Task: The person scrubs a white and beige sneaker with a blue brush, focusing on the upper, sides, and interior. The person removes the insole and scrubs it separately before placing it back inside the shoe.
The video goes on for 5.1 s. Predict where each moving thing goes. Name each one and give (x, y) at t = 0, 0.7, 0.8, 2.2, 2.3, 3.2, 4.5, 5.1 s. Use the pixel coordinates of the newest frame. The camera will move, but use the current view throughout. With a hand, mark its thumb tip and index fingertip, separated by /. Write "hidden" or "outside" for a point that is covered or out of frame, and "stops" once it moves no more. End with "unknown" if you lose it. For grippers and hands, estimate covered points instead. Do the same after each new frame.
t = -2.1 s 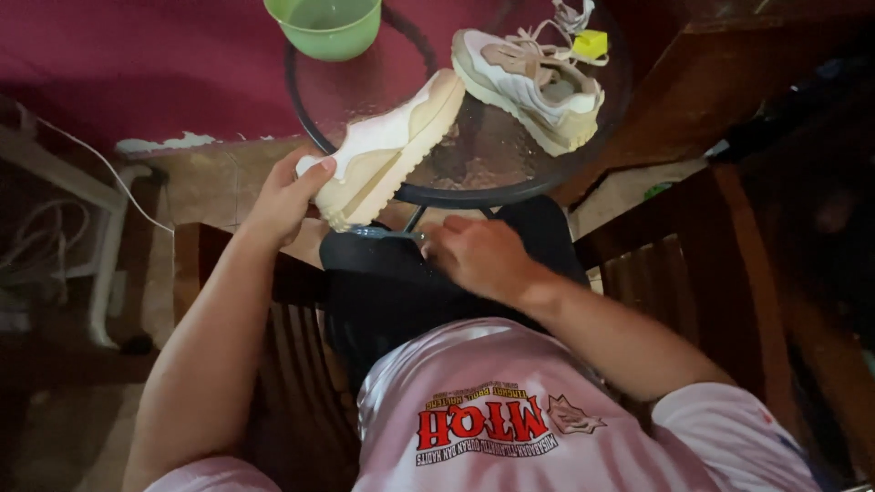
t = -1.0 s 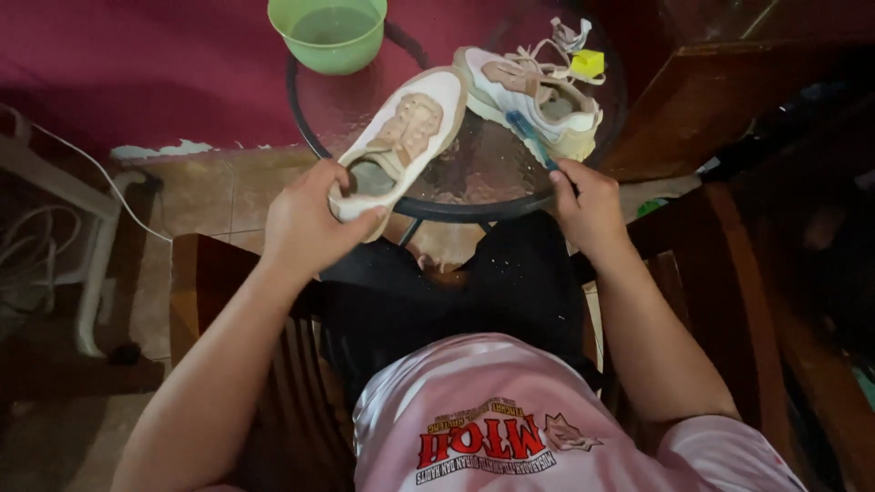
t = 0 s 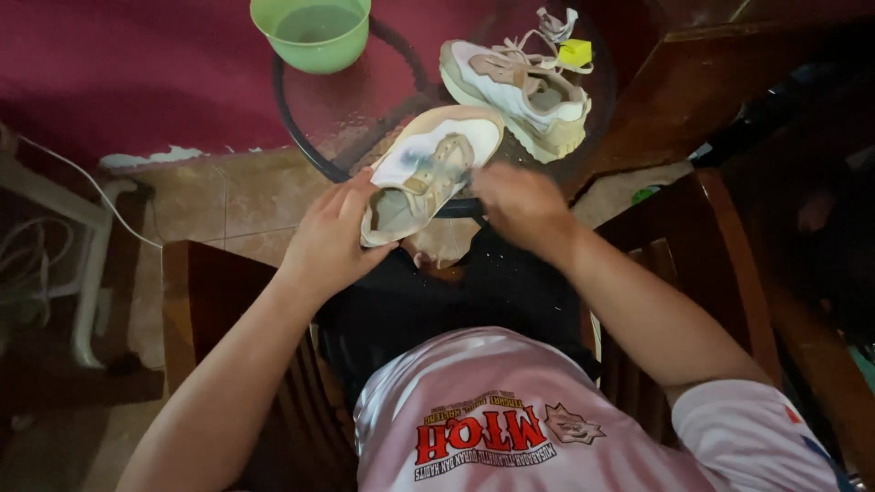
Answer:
white and beige unlaced sneaker: (427, 169) (433, 172) (435, 174) (407, 172) (398, 169) (401, 164) (420, 181) (420, 181)
blue toothbrush: (440, 167) (430, 167) (491, 124) (503, 121) (499, 110) (423, 210) (520, 134) (498, 109)
left hand: (394, 242)/(376, 192) (400, 249)/(389, 189) (401, 250)/(391, 187) (379, 212)/(351, 172) (371, 197)/(350, 174) (364, 178)/(356, 177) (404, 236)/(377, 185) (408, 240)/(370, 181)
right hand: (477, 194)/(473, 185) (463, 185)/(460, 176) (515, 154)/(521, 162) (526, 154)/(523, 149) (518, 150)/(515, 142) (465, 221)/(448, 212) (547, 160)/(537, 142) (523, 131)/(525, 127)

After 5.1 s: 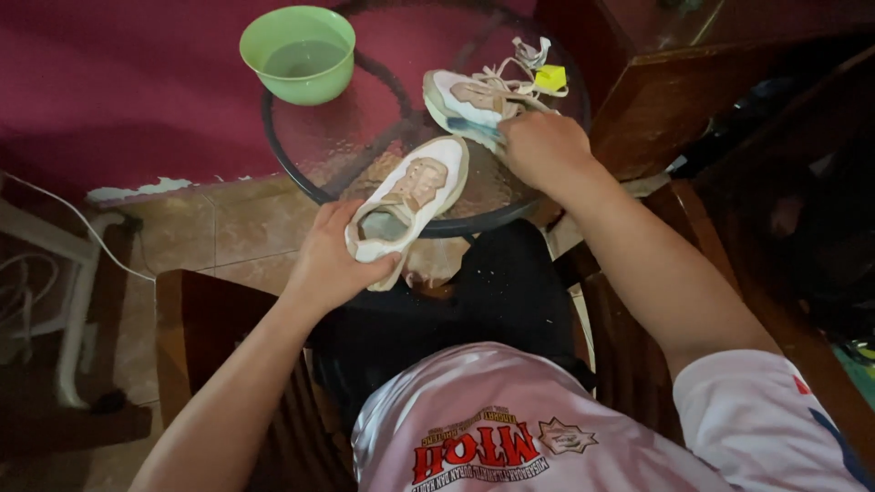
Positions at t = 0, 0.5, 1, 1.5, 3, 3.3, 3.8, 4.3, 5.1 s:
white and beige unlaced sneaker: (409, 202) (397, 190) (407, 190) (408, 186) (400, 183) (402, 173) (426, 171) (417, 170) (415, 172)
blue toothbrush: (481, 131) (484, 167) (502, 188) (580, 132) (577, 170) stops
left hand: (400, 260)/(361, 204) (385, 233)/(348, 200) (407, 233)/(356, 198) (413, 244)/(373, 202) (422, 268)/(389, 231) (421, 264)/(388, 225) (395, 261)/(377, 227) (410, 251)/(392, 204) (412, 258)/(378, 199)
right hand: (506, 151)/(508, 147) (501, 205)/(498, 192) (514, 219)/(510, 196) (580, 139)/(577, 129) (412, 188)/(406, 179) (436, 123)/(436, 134) (484, 77)/(471, 77) (462, 92)/(451, 76) (470, 115)/(478, 82)

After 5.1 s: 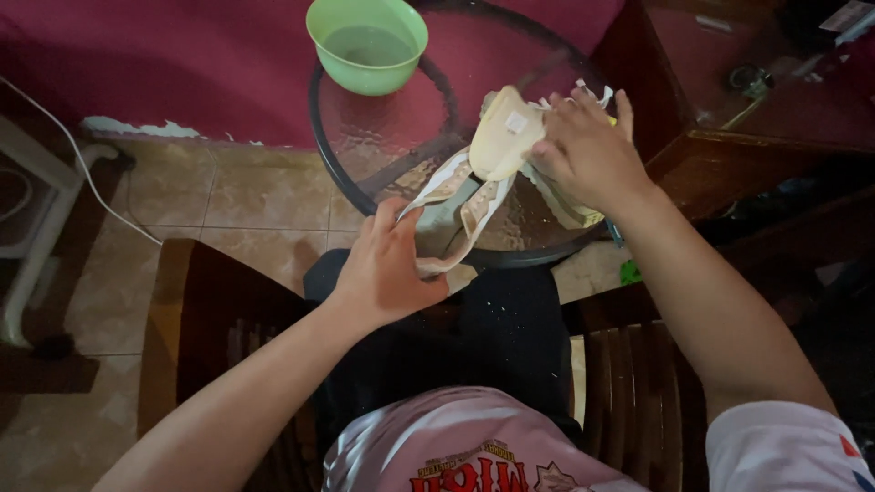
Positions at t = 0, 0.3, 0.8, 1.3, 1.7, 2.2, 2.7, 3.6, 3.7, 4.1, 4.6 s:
grey insole with blue underside: (442, 221) (442, 221) (423, 216) (418, 227) (417, 242) (421, 239) (412, 229) (423, 224) (423, 217) (431, 207) (434, 208)
left hand: (442, 283)/(417, 212) (441, 279)/(421, 206) (454, 285)/(420, 206) (419, 238)/(427, 208) (413, 235)/(422, 207) (420, 233)/(423, 206) (422, 243)/(428, 212) (415, 240)/(425, 213) (421, 238)/(425, 212) (419, 219)/(425, 207) (426, 219)/(433, 207)
right hand: (532, 149)/(544, 118) (452, 233)/(441, 220) (439, 229)/(441, 225) (421, 243)/(436, 248) (413, 237)/(445, 249) (432, 235)/(438, 233) (420, 244)/(428, 238) (435, 213)/(449, 214) (436, 209)/(454, 213) (453, 205)/(449, 205) (451, 218)/(452, 214)

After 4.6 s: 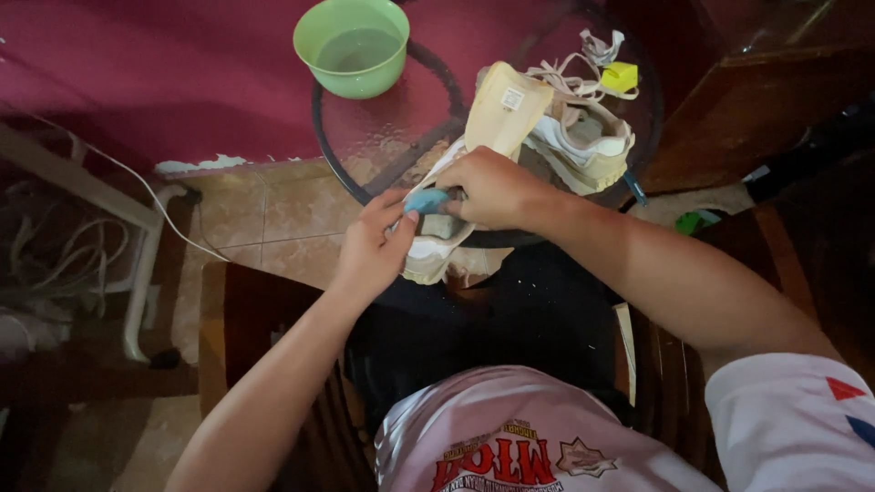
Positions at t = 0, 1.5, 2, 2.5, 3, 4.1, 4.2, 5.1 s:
white and beige unlaced sneaker: (458, 184) (472, 184) (476, 182) (428, 176) stops
blue toothbrush: (633, 186) (633, 186) (633, 186) (633, 186) (633, 186) (632, 185) (631, 188) (477, 192)
grey insole with blue underside: (429, 202) (473, 186) (467, 181) (426, 175) stops
left hand: (415, 216)/(424, 202) (415, 231)/(418, 199) (409, 225)/(410, 196) (438, 246)/(398, 187) (438, 245)/(413, 197) (459, 243)/(400, 167) (462, 244)/(399, 167) (444, 213)/(399, 168)
right hand: (446, 209)/(447, 205) (426, 267)/(440, 249) (406, 227)/(432, 233) (457, 195)/(457, 208) (445, 192)/(458, 191) (625, 197)/(643, 175) (618, 193)/(631, 176) (507, 190)/(497, 185)

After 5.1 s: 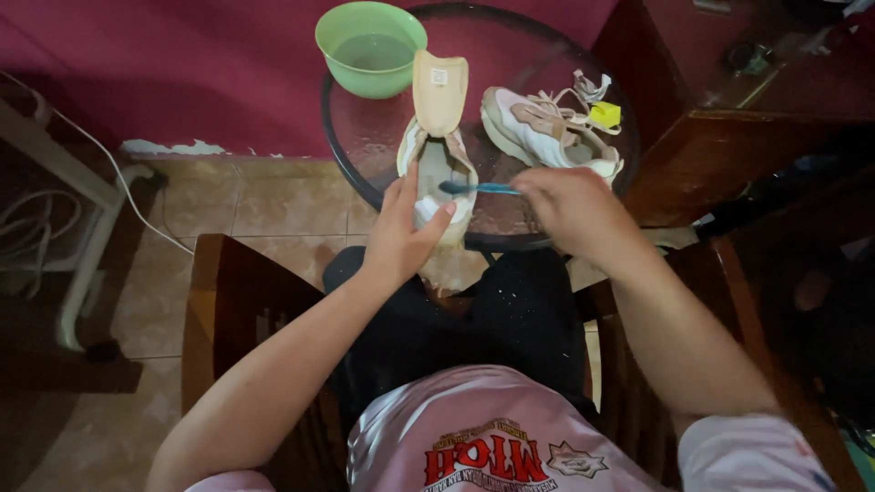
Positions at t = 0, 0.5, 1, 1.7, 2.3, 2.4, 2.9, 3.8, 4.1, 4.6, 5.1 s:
white and beige unlaced sneaker: (437, 167) (431, 166) (429, 165) (428, 166) (427, 165) (425, 166) (429, 166) (420, 168) (425, 165) (442, 158) (444, 158)
blue toothbrush: (489, 189) (454, 159) (452, 151) (457, 166) (454, 183) (450, 196) (464, 153) (427, 153) (461, 160) (467, 165) (471, 170)
left hand: (456, 205)/(412, 161) (454, 203)/(416, 160) (455, 203)/(418, 160) (452, 205)/(419, 161) (452, 206)/(417, 160) (454, 210)/(416, 160) (453, 206)/(418, 159) (446, 199)/(416, 158) (446, 201)/(415, 157) (442, 202)/(420, 156) (434, 204)/(415, 157)
right hand: (518, 189)/(508, 185) (479, 183)/(484, 173) (479, 181)/(492, 181) (462, 180)/(453, 167) (455, 193)/(445, 178) (472, 206)/(461, 193) (474, 162)/(467, 147) (452, 170)/(456, 170) (472, 172)/(461, 156) (473, 184)/(468, 170) (476, 184)/(465, 171)

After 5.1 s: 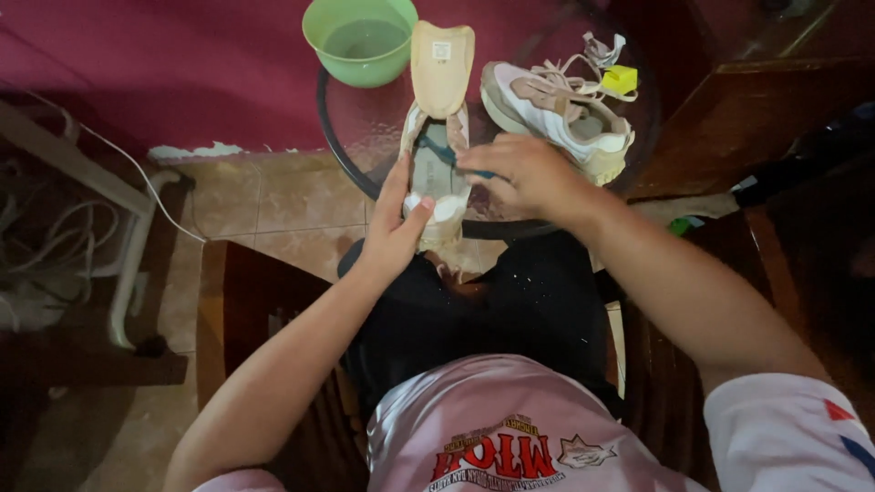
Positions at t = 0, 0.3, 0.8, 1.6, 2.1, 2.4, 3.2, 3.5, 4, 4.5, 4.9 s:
white and beige unlaced sneaker: (436, 150) (438, 149) (437, 142) (447, 149) (449, 136) (454, 139) (459, 145) (465, 150) (471, 154) (475, 167) (482, 170)
blue toothbrush: (459, 163) (485, 199) (477, 208) (522, 208) (498, 185) (485, 222) (479, 251) (473, 210) (481, 217) (473, 174) (472, 184)
left hand: (429, 199)/(406, 151) (434, 205)/(407, 151) (453, 212)/(415, 155) (478, 232)/(452, 171) (467, 227)/(440, 166) (440, 227)/(417, 161) (434, 239)/(417, 176) (432, 243)/(420, 180) (425, 232)/(427, 170) (417, 240)/(439, 179) (413, 233)/(441, 176)
right hand: (467, 177)/(455, 164) (514, 211)/(498, 202) (501, 250)/(493, 231) (561, 235)/(541, 219) (522, 223)/(508, 206) (510, 240)/(502, 217) (497, 266)/(479, 250) (507, 251)/(494, 232) (535, 211)/(507, 200) (510, 135)/(517, 138) (542, 165)/(518, 157)

